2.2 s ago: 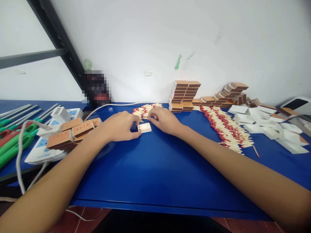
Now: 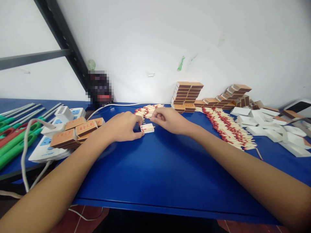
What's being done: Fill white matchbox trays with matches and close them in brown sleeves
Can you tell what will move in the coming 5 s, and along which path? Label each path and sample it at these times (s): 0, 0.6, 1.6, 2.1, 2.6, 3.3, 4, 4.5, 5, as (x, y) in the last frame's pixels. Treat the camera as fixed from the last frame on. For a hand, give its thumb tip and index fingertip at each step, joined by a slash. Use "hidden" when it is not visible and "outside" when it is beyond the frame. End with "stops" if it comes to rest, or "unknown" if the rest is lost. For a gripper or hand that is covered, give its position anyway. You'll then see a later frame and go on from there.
red-tipped match: hidden (149, 119) (149, 121) (150, 121) (149, 121) (147, 127) hidden hidden hidden
left hand: (144, 133)/(139, 129) (143, 133)/(139, 129) (143, 133)/(138, 129) (143, 133)/(138, 129) (143, 133)/(139, 129) (142, 133)/(139, 129) (143, 134)/(139, 130) (141, 136)/(138, 131) (138, 139)/(136, 134)
right hand: (152, 120)/(155, 123) (154, 119)/(155, 120) (153, 121)/(154, 122) (154, 121)/(155, 121) (153, 120)/(154, 122) (151, 127)/(155, 129) (152, 119)/(153, 120) (150, 121)/(152, 123) (144, 121)/(146, 121)

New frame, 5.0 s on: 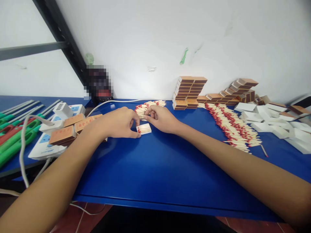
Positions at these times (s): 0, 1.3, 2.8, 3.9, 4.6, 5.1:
right hand: (145, 118)/(147, 118) (148, 120)/(149, 121) (156, 114)/(156, 116) (157, 116)/(158, 119) (155, 116)/(153, 116) (155, 116)/(150, 114)

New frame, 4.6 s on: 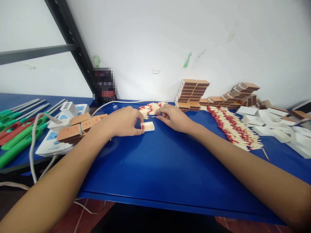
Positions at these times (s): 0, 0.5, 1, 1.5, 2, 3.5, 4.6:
red-tipped match: (156, 116) (154, 116) (153, 116) (153, 118) (146, 122) hidden hidden
right hand: (158, 117)/(155, 117) (158, 117)/(152, 115) (158, 117)/(156, 117) (158, 116)/(160, 118) (148, 122)/(149, 124) (150, 120)/(149, 121) (154, 118)/(153, 120)

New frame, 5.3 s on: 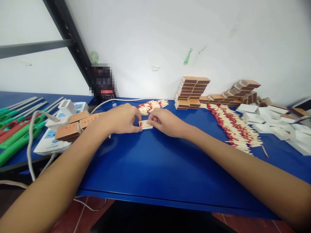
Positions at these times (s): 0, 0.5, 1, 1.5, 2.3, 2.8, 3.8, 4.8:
right hand: (148, 122)/(151, 123) (148, 117)/(146, 117) (149, 116)/(145, 114) (150, 115)/(144, 116) (150, 117)/(148, 118) (150, 117)/(151, 118) (151, 117)/(148, 117) (148, 118)/(147, 119)

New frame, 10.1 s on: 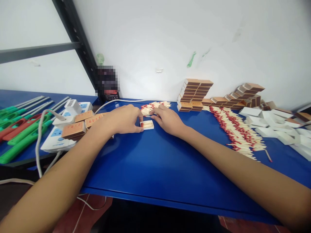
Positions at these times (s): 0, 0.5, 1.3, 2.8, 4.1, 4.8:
red-tipped match: hidden hidden hidden (155, 115) (151, 121) hidden
right hand: (153, 116)/(151, 116) (153, 116)/(154, 118) (149, 120)/(152, 122) (159, 114)/(160, 116) (153, 121)/(154, 121) (158, 115)/(158, 116)

